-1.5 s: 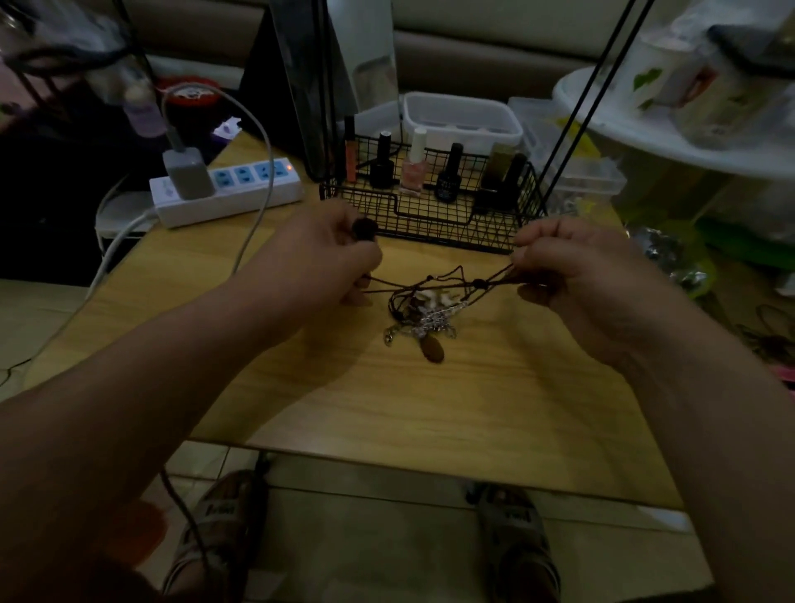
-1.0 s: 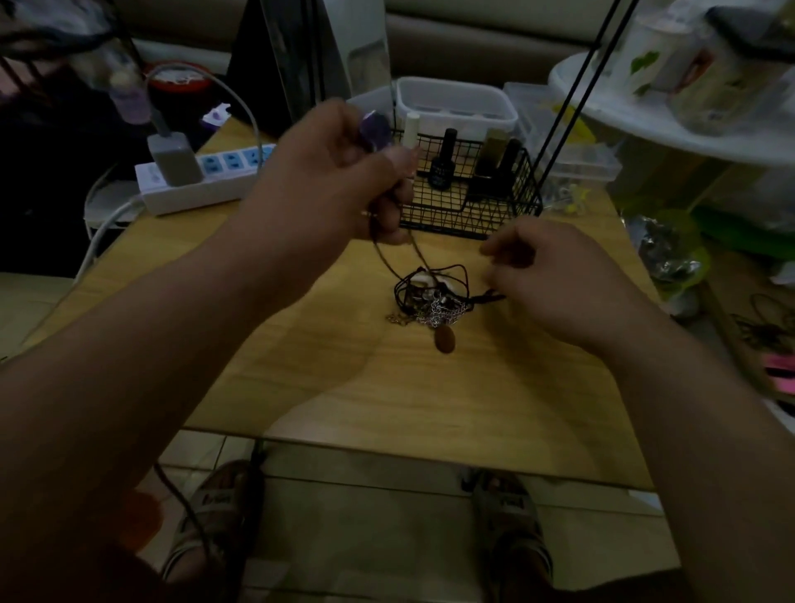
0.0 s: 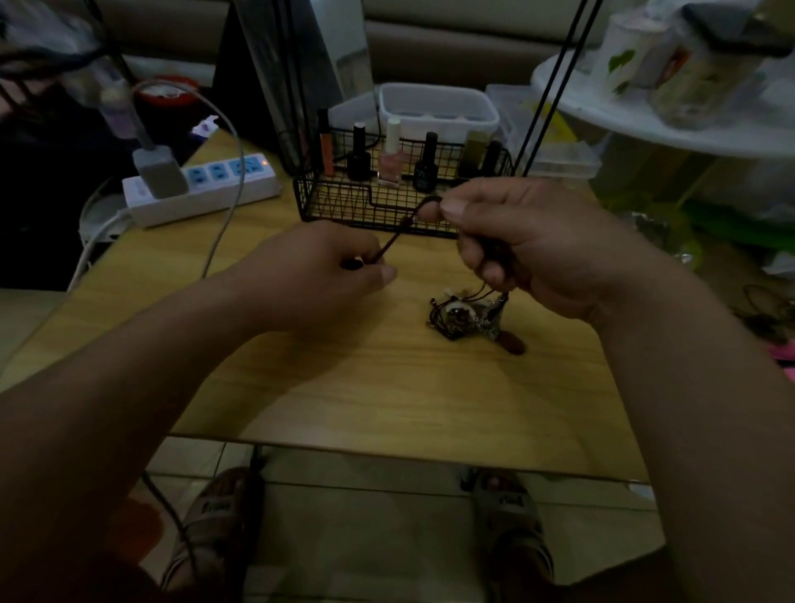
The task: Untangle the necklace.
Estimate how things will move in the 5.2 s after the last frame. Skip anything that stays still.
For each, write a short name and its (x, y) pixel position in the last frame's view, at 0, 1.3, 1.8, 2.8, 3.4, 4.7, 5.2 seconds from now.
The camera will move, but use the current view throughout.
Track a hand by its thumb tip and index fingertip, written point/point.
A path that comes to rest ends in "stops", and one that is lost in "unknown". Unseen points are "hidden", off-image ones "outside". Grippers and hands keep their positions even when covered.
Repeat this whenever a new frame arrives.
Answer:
black cord necklace with dark pendant: (404, 226) (384, 228) (376, 228) (368, 219) (349, 224) (373, 305) (350, 291)
tangled bunch of necklaces and charms: (472, 318) (418, 318) (432, 301) (419, 302) (406, 305) (473, 309) (460, 313)
left hand: (398, 269)/(387, 283) (362, 209)/(356, 221) (354, 216)/(359, 230) (364, 148)/(392, 218) (346, 133)/(390, 239) (420, 277)/(413, 291) (395, 244)/(400, 264)
right hand: (449, 212)/(428, 223) (440, 261)/(419, 266) (445, 257)/(440, 265) (438, 244)/(441, 270) (407, 285)/(391, 288) (423, 263)/(424, 266) (445, 272)/(429, 267)

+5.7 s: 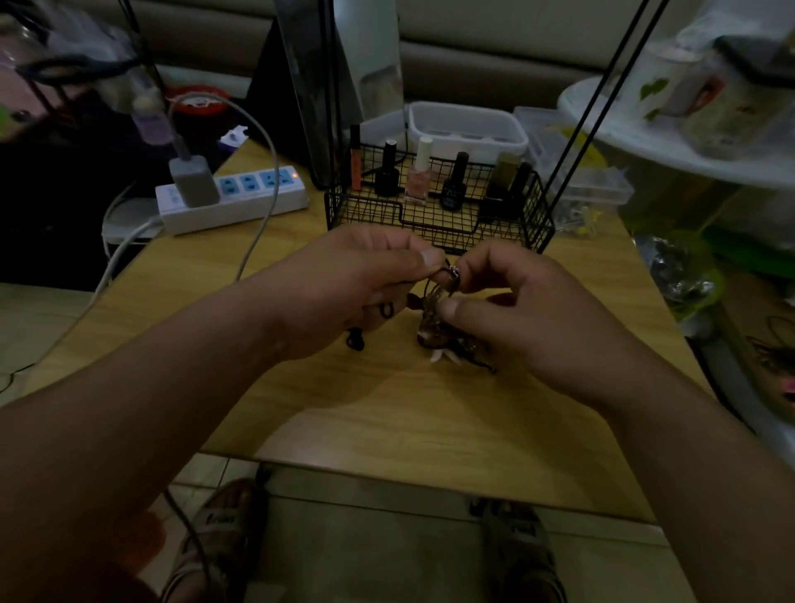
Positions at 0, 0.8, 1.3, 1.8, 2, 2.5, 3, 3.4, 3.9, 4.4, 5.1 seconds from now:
black cord necklace with dark pendant: (386, 308) (438, 289) (412, 269) (401, 258) (399, 249) (388, 272) (372, 289) (385, 265) (405, 267) (456, 266) (402, 260)
tangled bunch of necklaces and charms: (447, 329) (504, 296) (514, 304) (460, 321) (402, 313) (465, 321) (493, 333) (491, 328) (478, 333) stops
left hand: (433, 264)/(438, 283) (444, 282)/(447, 306) (428, 230)/(387, 304) (441, 190)/(403, 284) (449, 169)/(413, 271) (429, 210)/(385, 292) (384, 241)/(373, 281) (419, 184)/(403, 262) (435, 169)/(445, 270) (414, 249)/(427, 292) (372, 272)/(430, 239)
right hand: (442, 303)/(450, 288) (549, 231)/(554, 240) (502, 247)/(497, 270) (491, 285)/(491, 267) (418, 303)/(418, 264) (472, 248)/(463, 265) (516, 241)/(533, 263) (495, 239)/(492, 262) (433, 254)/(431, 249) (593, 173)/(594, 197) (461, 286)/(444, 283)

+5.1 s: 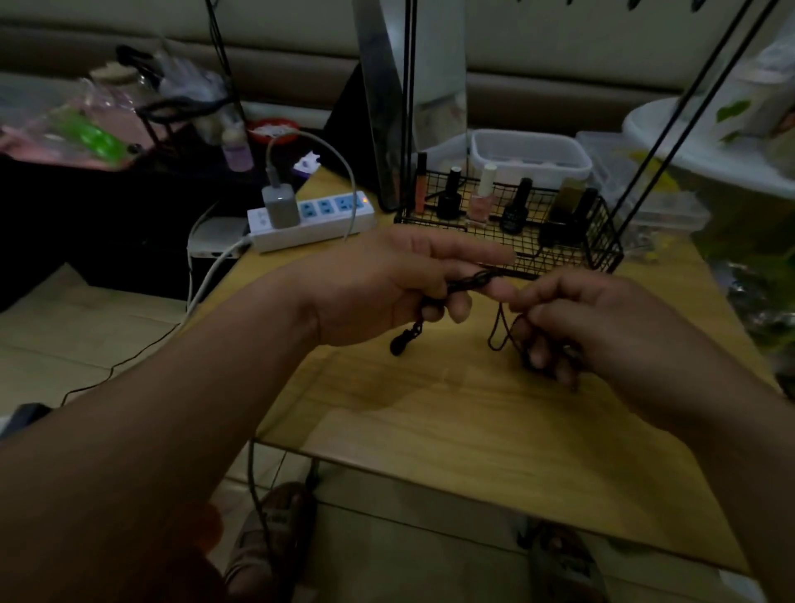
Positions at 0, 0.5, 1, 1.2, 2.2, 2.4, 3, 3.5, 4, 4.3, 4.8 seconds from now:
black cord necklace with dark pendant: (472, 282) (464, 266) (491, 270) (486, 276) (472, 246) (474, 264) (476, 268) (492, 270) (480, 281) (468, 287) (474, 303)
left hand: (446, 293)/(500, 263) (442, 270)/(482, 237) (460, 278)/(474, 292) (467, 284)/(472, 295) (468, 240)/(469, 243) (481, 250)/(480, 250) (456, 263)/(462, 274) (471, 293)/(479, 290) (461, 277)/(471, 297) (459, 276)/(468, 301) (464, 283)/(464, 297)
right hand: (529, 309)/(512, 306) (487, 284)/(475, 303) (555, 241)/(541, 265) (546, 240)/(525, 266) (518, 261)/(509, 262) (489, 260)/(488, 252) (505, 268)/(500, 257) (520, 255)/(520, 236) (493, 281)/(491, 254) (481, 288)/(487, 285) (478, 292)/(487, 292)

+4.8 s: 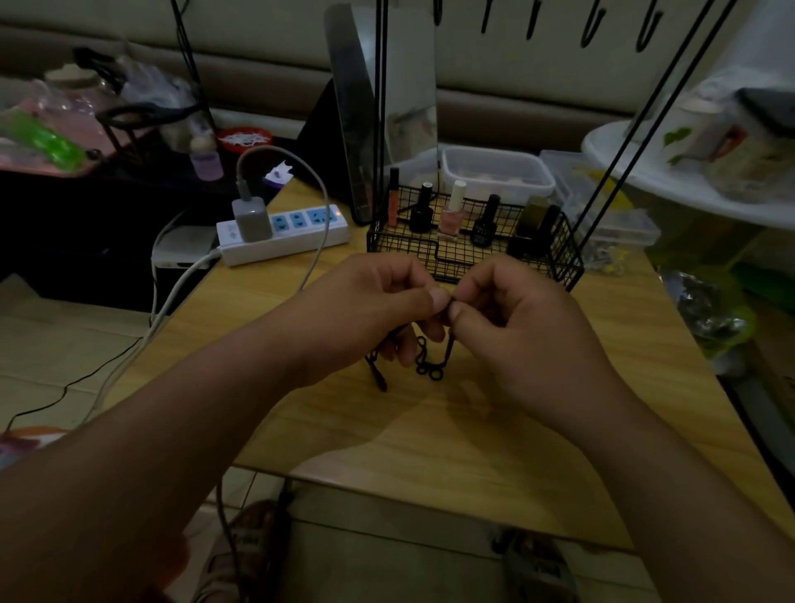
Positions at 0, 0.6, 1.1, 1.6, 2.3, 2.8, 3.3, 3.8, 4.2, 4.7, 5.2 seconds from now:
black cord necklace with dark pendant: (445, 318) (514, 314) (503, 289) (503, 292) (458, 271) (506, 283) (441, 283) (473, 273) (489, 266) (493, 281) (486, 271)
left hand: (435, 298)/(435, 312) (504, 315)/(492, 320) (492, 281)/(498, 284) (484, 296)/(492, 301) (408, 245)/(396, 283) (397, 259)/(398, 282) (430, 260)/(443, 283) (415, 262)/(433, 263) (398, 261)/(433, 258) (417, 311)/(459, 280) (458, 298)/(454, 310)
right hand: (449, 307)/(456, 307) (524, 311)/(524, 314) (532, 281)/(522, 289) (513, 268)/(514, 277) (577, 219)/(602, 245) (656, 216)/(645, 227) (447, 309)/(446, 265) (521, 260)/(511, 279) (577, 245)/(581, 268) (591, 212)/(576, 236) (538, 235)/(520, 268)

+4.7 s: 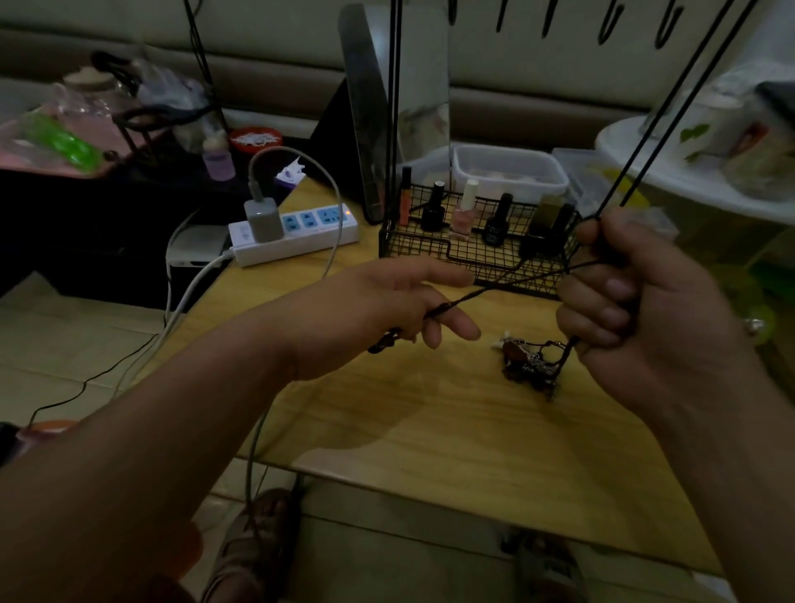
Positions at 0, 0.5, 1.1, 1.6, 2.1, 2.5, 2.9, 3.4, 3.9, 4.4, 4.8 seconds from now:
black cord necklace with dark pendant: (503, 282) (501, 277) (520, 289) (512, 291) (503, 332) (529, 319) (537, 329) (528, 329) (522, 337) stops
left hand: (426, 312)/(469, 282) (467, 300)/(463, 312) (478, 275)/(438, 308) (417, 256)/(424, 272) (397, 268)/(414, 285) (379, 267)/(394, 248) (379, 256)/(390, 257) (397, 263)/(404, 249) (382, 276)/(400, 253) (366, 285)/(388, 250) (402, 286)/(420, 277)
right hand: (604, 213)/(588, 238) (549, 237)/(530, 270) (542, 243)/(529, 282) (601, 262)/(610, 283) (607, 294)/(603, 301) (639, 292)/(630, 298) (662, 290)/(646, 293) (629, 309)/(620, 299) (627, 314)/(614, 307) (606, 318)/(593, 309) (583, 345)/(570, 330)

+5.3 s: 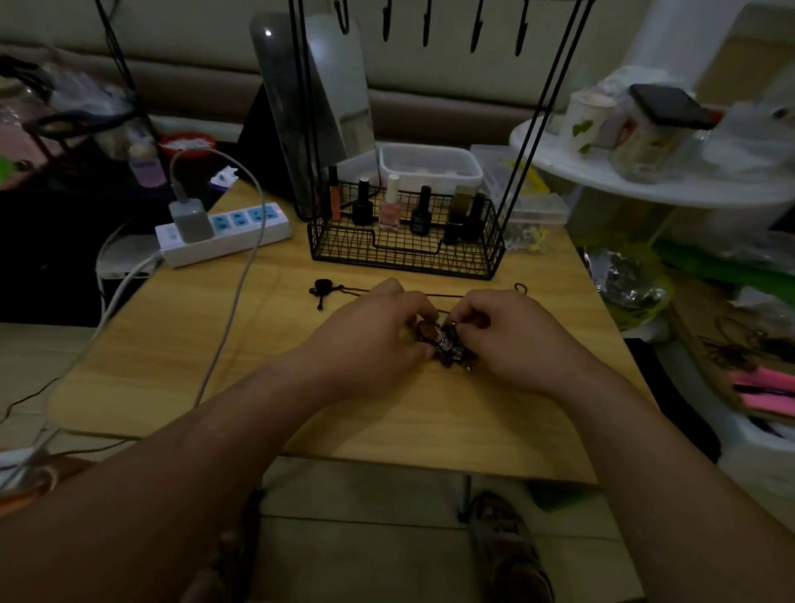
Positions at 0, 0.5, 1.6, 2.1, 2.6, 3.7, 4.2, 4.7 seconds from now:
tangled bunch of necklaces and charms: (443, 342) (418, 355) (394, 344) (390, 305) (403, 313) (411, 356) (429, 356) (431, 362)
left hand: (436, 348)/(441, 311) (405, 358)/(411, 324) (391, 300)/(392, 306) (375, 282)/(374, 288) (384, 290)/(379, 320) (370, 319)/(384, 326) (360, 296)/(381, 296) (376, 283)/(377, 299)
right hand: (457, 324)/(447, 325) (419, 338)/(420, 336) (443, 300)/(443, 296) (416, 318)/(407, 322) (447, 296)/(430, 308) (403, 345)/(401, 309) (428, 306)/(422, 335) (413, 301)/(416, 318)

